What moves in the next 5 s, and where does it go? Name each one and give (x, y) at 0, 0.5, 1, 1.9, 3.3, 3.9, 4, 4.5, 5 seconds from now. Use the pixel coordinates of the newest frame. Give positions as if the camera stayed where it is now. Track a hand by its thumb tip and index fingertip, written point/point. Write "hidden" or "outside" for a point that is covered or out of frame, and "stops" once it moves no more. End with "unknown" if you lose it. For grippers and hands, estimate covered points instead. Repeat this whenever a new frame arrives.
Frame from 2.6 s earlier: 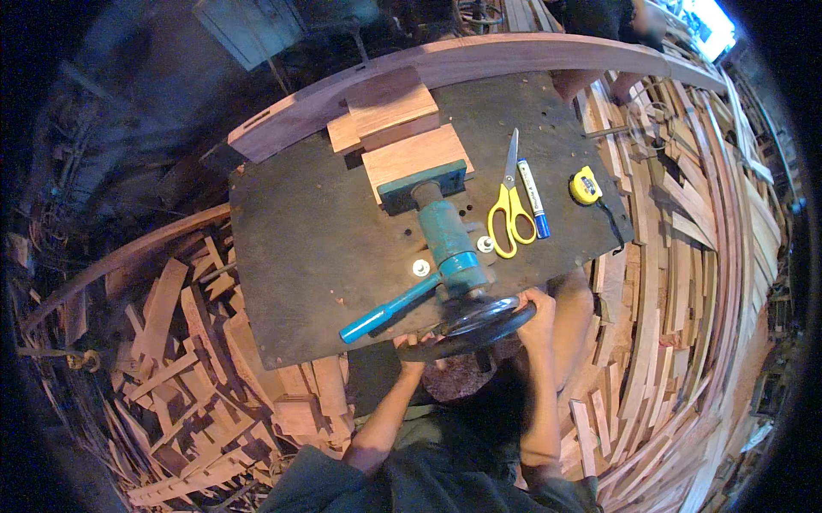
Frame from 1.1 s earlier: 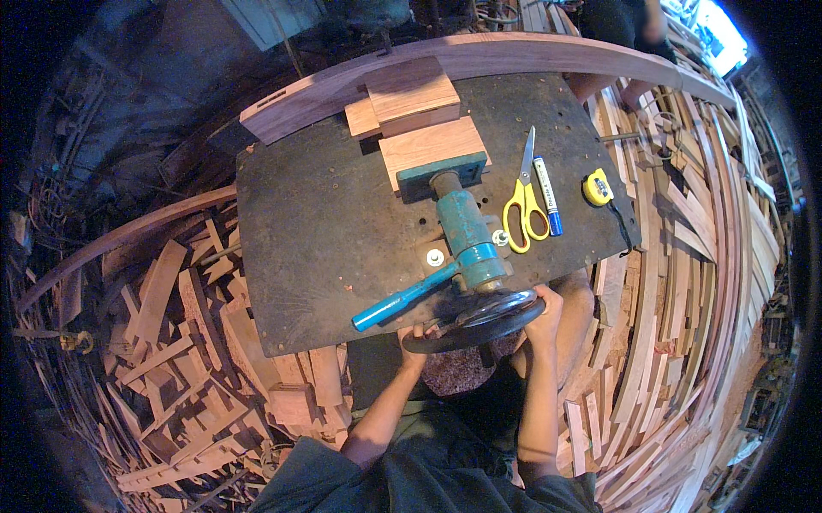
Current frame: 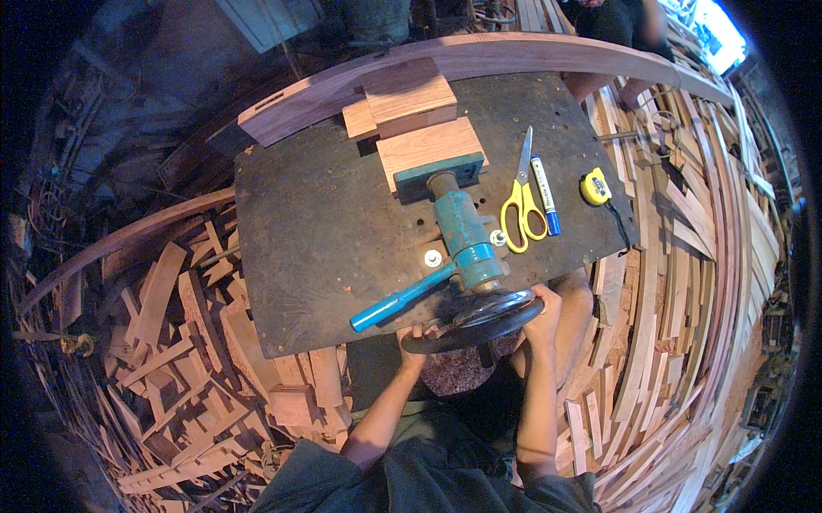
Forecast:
left hand: (422, 323)/(430, 328) (422, 321)/(430, 326) (421, 323)/(429, 329) (423, 320)/(430, 329) (438, 320)/(448, 323) (436, 323)/(442, 330) (434, 323)/(441, 331) stops

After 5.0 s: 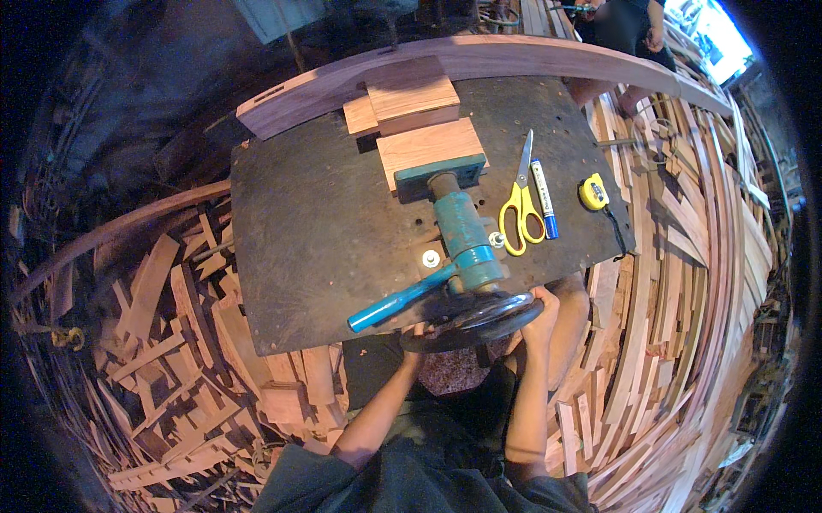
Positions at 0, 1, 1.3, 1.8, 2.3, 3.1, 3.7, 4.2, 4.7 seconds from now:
black handwheel: (473, 327) (469, 327) (467, 327) (466, 327) (468, 327) (456, 324) (465, 322) (468, 317) (478, 299)
blue clamp lever: (399, 300) (399, 300) (399, 300) (399, 300) (399, 300) (399, 300) (399, 300) (395, 289) (403, 248)
left hand: (427, 323)/(428, 330) (425, 323)/(423, 323) (422, 323)/(421, 324) (424, 326)/(420, 320) (425, 323)/(421, 324) (409, 318)/(423, 315) (333, 345)/(348, 330) (335, 299)/(349, 292) (325, 266)/(341, 264)
right hand: (526, 295)/(531, 308) (526, 295)/(530, 309) (524, 293)/(529, 308) (522, 294)/(530, 307) (519, 295)/(527, 308) (514, 296)/(522, 306) (513, 293)/(521, 303) (514, 291)/(520, 299) (528, 285)/(529, 279)

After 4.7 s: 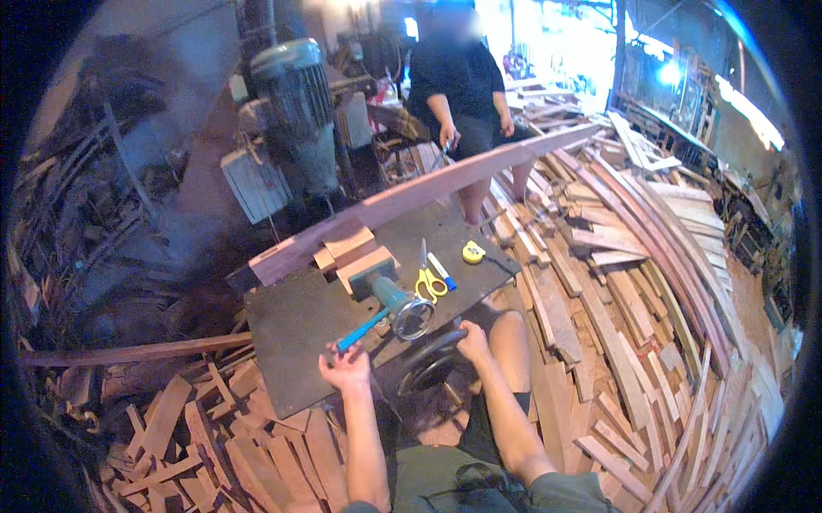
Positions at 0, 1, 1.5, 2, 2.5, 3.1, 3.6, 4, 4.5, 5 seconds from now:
black handwheel: (432, 363) (433, 368) (430, 371) (430, 371) (437, 374) (441, 381) (445, 390) (440, 388) (441, 389) (430, 376)
blue clamp lever: (362, 331) (363, 348) (361, 356) (435, 294) stops
long curved wooden plank with mortises: (379, 209) (379, 209) (379, 209) (379, 209) (369, 217) (366, 225) (373, 226) (370, 227) (365, 225) (356, 229)
left hand: (315, 352)/(325, 345) (304, 360)/(317, 351) (305, 354)/(314, 346) (330, 266)/(354, 275) (252, 218)/(252, 238) (252, 218)/(254, 241) (251, 228)/(252, 249) (257, 235)/(255, 264) (229, 248)/(230, 275) (209, 264)/(210, 284)
right hand: (462, 338)/(461, 334) (457, 339)/(466, 344) (459, 340)/(466, 346) (457, 341)/(466, 346) (460, 347)/(466, 351) (467, 351)/(470, 353) (474, 355)/(474, 356) (470, 351)/(471, 351) (470, 354)/(473, 355) (462, 338)/(460, 341)

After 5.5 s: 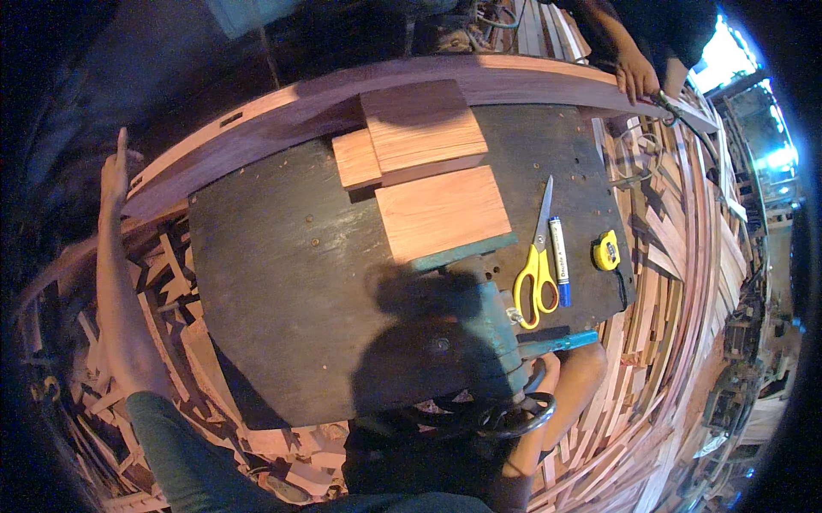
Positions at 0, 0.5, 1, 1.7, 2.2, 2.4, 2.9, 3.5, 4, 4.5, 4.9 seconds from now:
black handwheel: (475, 408) (472, 402) (472, 405) (473, 407) (475, 406) (473, 403) (458, 409) stops
blue clamp lever: (559, 342) (559, 342) (559, 342) (559, 342) (559, 342) (559, 342) (565, 344) (520, 402) outside (408, 475) (415, 439)
left hand: (125, 131)/(136, 159) (124, 130)/(137, 158) (105, 137)/(127, 149) (125, 154)/(133, 167) (132, 144)/(129, 176) (132, 143)/(129, 176) (140, 143)/(140, 172) (144, 135)/(148, 166) (98, 181)/(110, 176) (472, 496)/(497, 426) (448, 504)/(485, 463)
right hand: (529, 357)/(538, 350) (528, 349)/(528, 355) (521, 370)/(528, 361) (523, 365)/(529, 352) (525, 362)/(529, 352) (529, 367)/(532, 355) (653, 326)/(638, 317) (627, 393)/(597, 414) outside/(418, 488) (377, 436)/(374, 406) (364, 457)/(360, 421)

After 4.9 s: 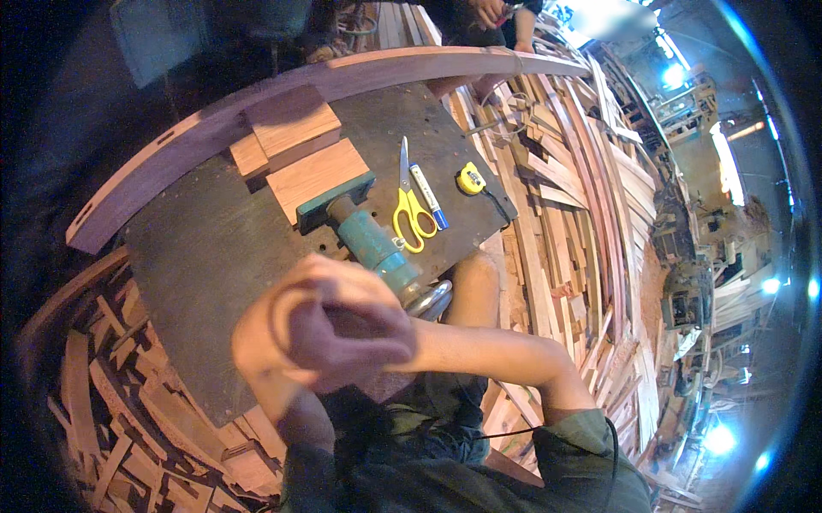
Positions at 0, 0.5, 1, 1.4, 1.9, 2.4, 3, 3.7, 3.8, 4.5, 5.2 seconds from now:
left hand: (382, 377)/(397, 328) (297, 375)/(326, 362) (255, 371)/(313, 356) (350, 379)/(330, 362) (346, 344)/(337, 366) (344, 342)/(335, 365) (341, 346)/(335, 367) stops
right hand: (306, 376)/(293, 345) (302, 356)/(303, 333) (304, 377)/(304, 355) (475, 290)/(478, 284) (420, 289)/(431, 297) (422, 292)/(430, 297) (432, 308)/(431, 298) (430, 314)/(422, 304) (427, 314)/(420, 303) (429, 310)/(429, 303) (427, 310)/(426, 300)

